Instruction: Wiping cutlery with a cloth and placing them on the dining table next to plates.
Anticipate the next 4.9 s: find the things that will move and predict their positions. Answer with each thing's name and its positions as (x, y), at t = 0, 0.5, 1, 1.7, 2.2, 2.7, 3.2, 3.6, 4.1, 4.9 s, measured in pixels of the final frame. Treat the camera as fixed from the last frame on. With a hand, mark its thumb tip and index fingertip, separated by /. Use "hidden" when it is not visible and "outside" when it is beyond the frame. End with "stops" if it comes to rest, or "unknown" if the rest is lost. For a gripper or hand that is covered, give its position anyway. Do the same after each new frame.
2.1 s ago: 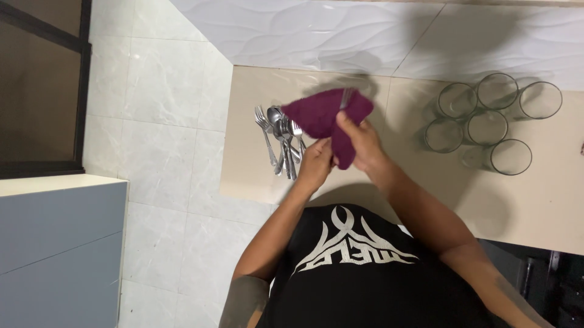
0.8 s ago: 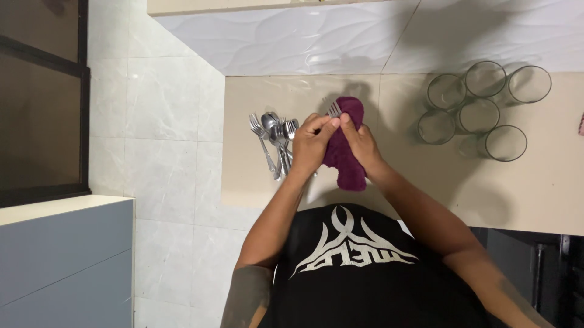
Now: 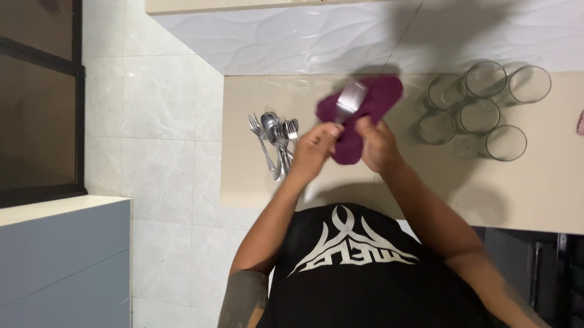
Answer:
purple cloth: (360, 109) (338, 125) (343, 117) (365, 92) (350, 105) (361, 101) (341, 121) (365, 108) (377, 82) (359, 108)
silver fork: (339, 121) (339, 125) (332, 125) (316, 126) (332, 137) (345, 139) (334, 157) (346, 143) (335, 135) (332, 133)
left hand: (334, 131)/(341, 130) (330, 146)/(334, 140) (333, 141)/(338, 135) (315, 139)/(325, 141) (329, 147)/(337, 150) outside (401, 318)/(425, 311) (406, 253)/(426, 242) (329, 153)/(334, 157) (327, 152)/(337, 156)
right hand: (363, 117)/(347, 108) (346, 111)/(336, 109) (350, 125)/(336, 114) (374, 89)/(357, 87) (337, 111)/(336, 107) (352, 100)/(350, 91) (341, 122)/(340, 110) (356, 108)/(353, 101) (364, 82)/(369, 90) (364, 97)/(355, 90)

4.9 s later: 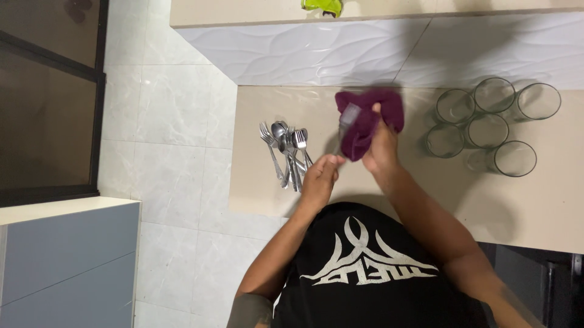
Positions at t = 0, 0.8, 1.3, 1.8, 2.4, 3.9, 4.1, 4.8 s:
purple cloth: (369, 117) (345, 142) (353, 143) (348, 150) (350, 155) stops
silver fork: (341, 141) (319, 130) (297, 126) (272, 143) (134, 127) outside outside outside
left hand: (336, 160)/(345, 164) (310, 115)/(314, 115) (308, 133)/(313, 133) (275, 154)/(277, 153) (131, 135)/(139, 134) outside outside outside
right hand: (374, 108)/(365, 101) (336, 146)/(333, 150) (339, 149)/(344, 142) (314, 163)/(335, 150) (150, 122)/(155, 112) outside outside outside

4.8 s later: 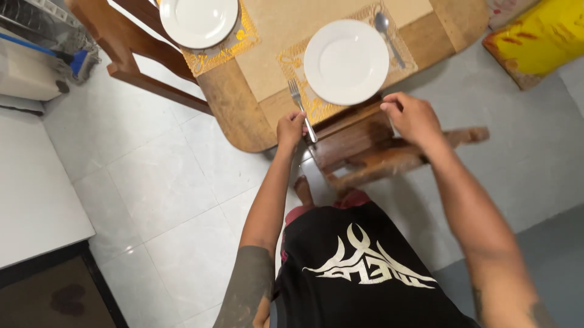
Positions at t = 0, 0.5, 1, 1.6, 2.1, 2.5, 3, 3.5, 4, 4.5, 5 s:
silver fork: (302, 110) (303, 87) (300, 83) (307, 78) hidden hidden hidden hidden hidden hidden hidden
left hand: (303, 111)/(305, 114) (303, 87)/(305, 92) (303, 87)/(299, 91) (301, 82)/(292, 86) (251, 162)/(248, 158) outside outside outside outside outside outside
right hand: (384, 101)/(388, 94) (373, 64)/(377, 71) (376, 61)/(376, 70) (383, 60)/(391, 67) (292, 98)/(290, 104) (187, 264)/(187, 259) outside outside outside outside outside

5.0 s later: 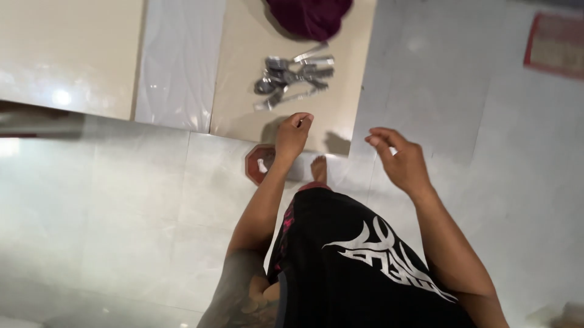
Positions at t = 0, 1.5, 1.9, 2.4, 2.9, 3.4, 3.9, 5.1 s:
purple cloth: (308, 15) (291, 8) outside outside outside (293, 15) outside outside
silver spoon: hidden (292, 80) (282, 67) (306, 19) (303, 10) (307, 31) (320, 42) outside
left hand: (311, 117)/(311, 117) (285, 82)/(288, 79) (291, 67)/(280, 68) (320, 10)/(309, 6) (318, 10)/(307, 5) (319, 34)/(321, 33) (326, 48)/(326, 45) outside
right hand: (375, 138)/(374, 130) (308, 31)/(289, 10) outside (295, 0)/outside outside (298, 5)/(282, 12) outside outside

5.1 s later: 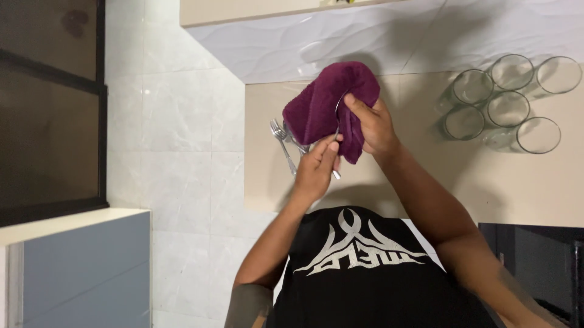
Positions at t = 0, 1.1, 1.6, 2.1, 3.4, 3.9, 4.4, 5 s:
purple cloth: (332, 105) (360, 94) (334, 127) (336, 135) (320, 124) (344, 112) (352, 125) (357, 94)
silver spoon: (338, 133) (344, 136) (347, 105) (324, 124) (335, 123) (337, 138) (327, 150) (352, 143)
left hand: (334, 144)/(344, 140) (339, 150)/(343, 155) (338, 155)/(340, 153) (313, 117)/(310, 108) (330, 145)/(335, 135) (337, 145)/(340, 142) (320, 155)/(324, 156) (352, 157)/(357, 152)
right hand: (354, 98)/(345, 83) (375, 83)/(359, 74) (349, 122)/(341, 112) (336, 127)/(328, 120) (335, 124)/(329, 121) (341, 111)/(338, 106) (355, 131)/(345, 114) (368, 85)/(360, 79)

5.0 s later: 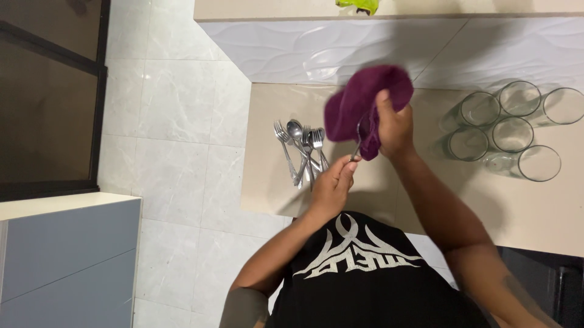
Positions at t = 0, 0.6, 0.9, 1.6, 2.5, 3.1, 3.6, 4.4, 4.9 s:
purple cloth: (366, 105) (338, 121) (378, 81) (360, 99) (359, 111) (361, 124) (343, 158) (338, 174) (339, 138)
silver spoon: (356, 153) (338, 151) (330, 153) (344, 151) (342, 153) (337, 160) (337, 138) (315, 127) (342, 134)
left hand: (355, 167)/(359, 162) (335, 160)/(341, 161) (327, 167)/(334, 165) (341, 165)/(348, 163) (339, 166)/(346, 161) (337, 167)/(341, 171) (321, 152)/(321, 148) (323, 137)/(324, 144) (342, 156)/(347, 154)
right hand: (378, 96)/(370, 90) (352, 124)/(345, 116) (384, 85)/(390, 77) (369, 101)/(363, 91) (361, 113)/(358, 104) (373, 119)/(363, 106) (344, 149)/(334, 144) (331, 163)/(327, 159) (349, 139)/(345, 130)

